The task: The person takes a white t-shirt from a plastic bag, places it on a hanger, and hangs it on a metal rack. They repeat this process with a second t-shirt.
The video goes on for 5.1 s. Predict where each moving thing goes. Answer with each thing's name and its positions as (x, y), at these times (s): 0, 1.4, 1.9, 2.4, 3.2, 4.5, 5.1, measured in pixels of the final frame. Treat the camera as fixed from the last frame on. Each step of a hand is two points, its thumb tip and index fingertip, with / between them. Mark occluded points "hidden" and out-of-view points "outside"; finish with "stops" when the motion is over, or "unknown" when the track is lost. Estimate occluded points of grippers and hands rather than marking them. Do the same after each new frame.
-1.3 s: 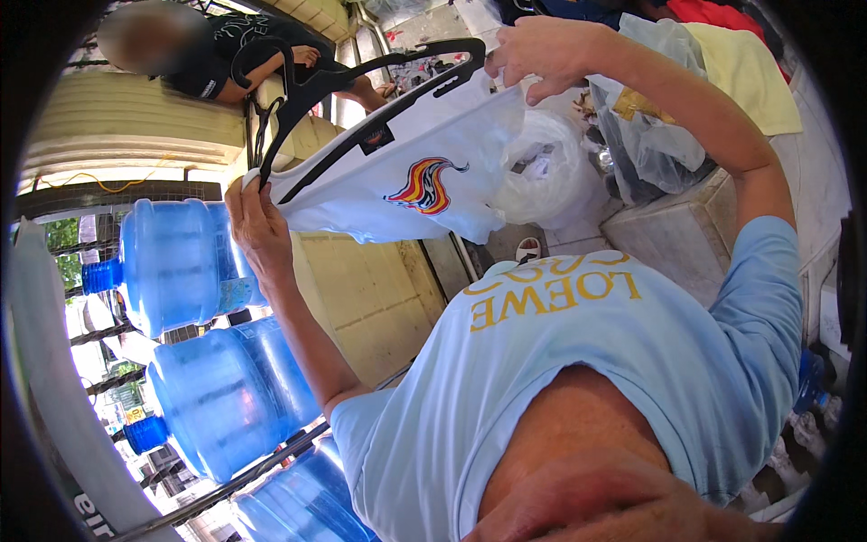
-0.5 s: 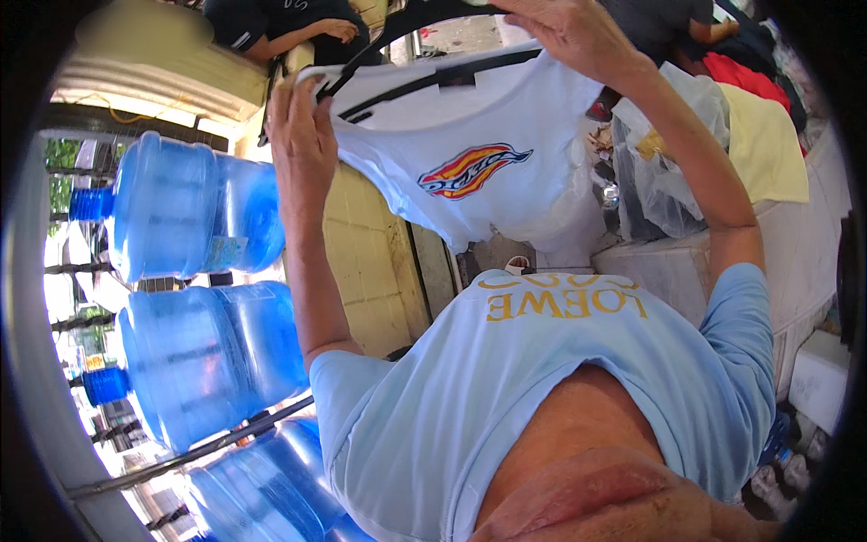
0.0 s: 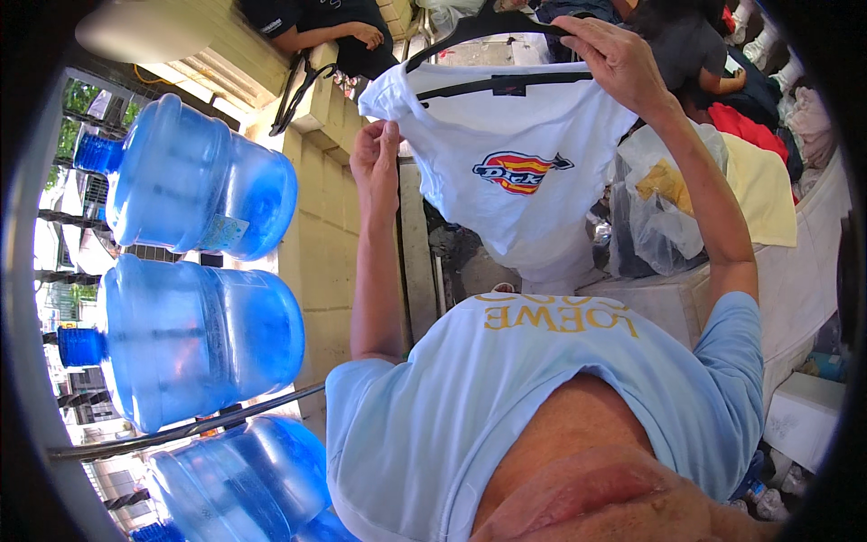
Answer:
white Dickies t-shirt: (515, 172) (528, 145) (520, 129) (514, 137) (526, 247) (488, 277) (448, 350)
black plastic hanger: (488, 24) (461, 9) outside (449, 16) (371, 119) (397, 266) (388, 354)
left hand: (389, 127)/(392, 130) (409, 45)/(403, 30) (406, 25)/(402, 8) (391, 50)/(390, 31) (314, 192)/(300, 175) (374, 306)/(363, 295) (372, 405)/(357, 397)
right hand: (572, 40)/(558, 18) (580, 34)/(602, 8) (574, 4)/outside (588, 29)/(569, 25) (588, 139)/(582, 129) (524, 175)/(508, 115) (517, 226)/(484, 211)

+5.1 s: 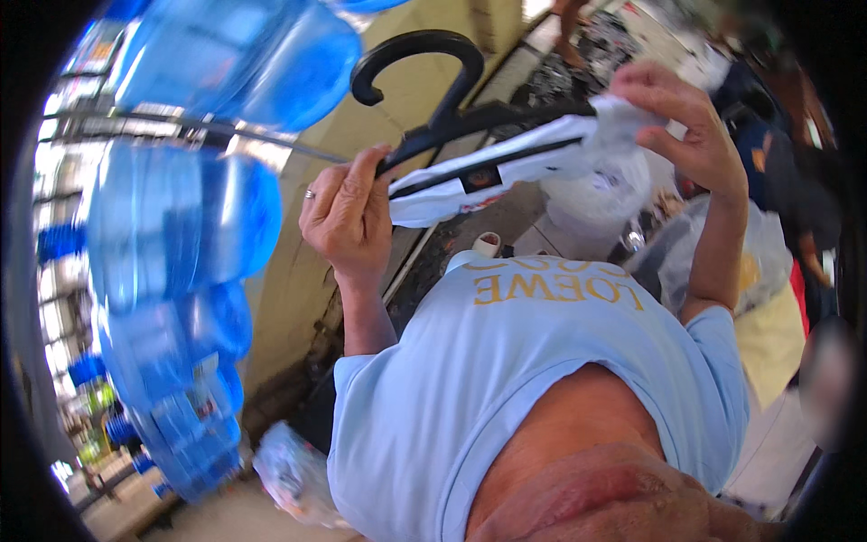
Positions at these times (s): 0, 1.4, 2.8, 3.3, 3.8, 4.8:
white Dickies t-shirt: (508, 169) (434, 226) (577, 535) outside (709, 540) hidden
black plastic hanger: (447, 129) (201, 169) outside hidden hidden hidden
long metal pole: (230, 131) (715, 167) outside outside outside hidden
left hand: (378, 176)/(375, 153) (187, 220)/(164, 201) outside unknown
right hand: (649, 126)/(627, 95) (578, 162)/(579, 165) outside outside outside outside

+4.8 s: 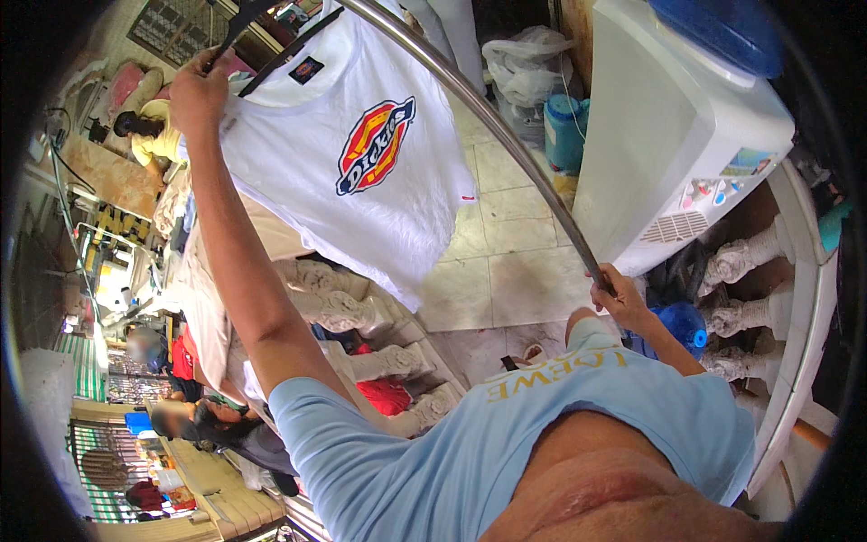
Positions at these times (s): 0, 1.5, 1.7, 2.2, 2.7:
white Dickies t-shirt: (363, 160) (279, 2) (272, 8) (257, 5) (255, 10)
black plastic hanger: (251, 14) outside outside outside outside
long metal pole: (490, 119) outside outside outside outside
right hand: (592, 289)/(592, 281) (473, 100)/(484, 122) (456, 91)/(465, 107) (438, 71)/(447, 80) (423, 66)/(431, 74)

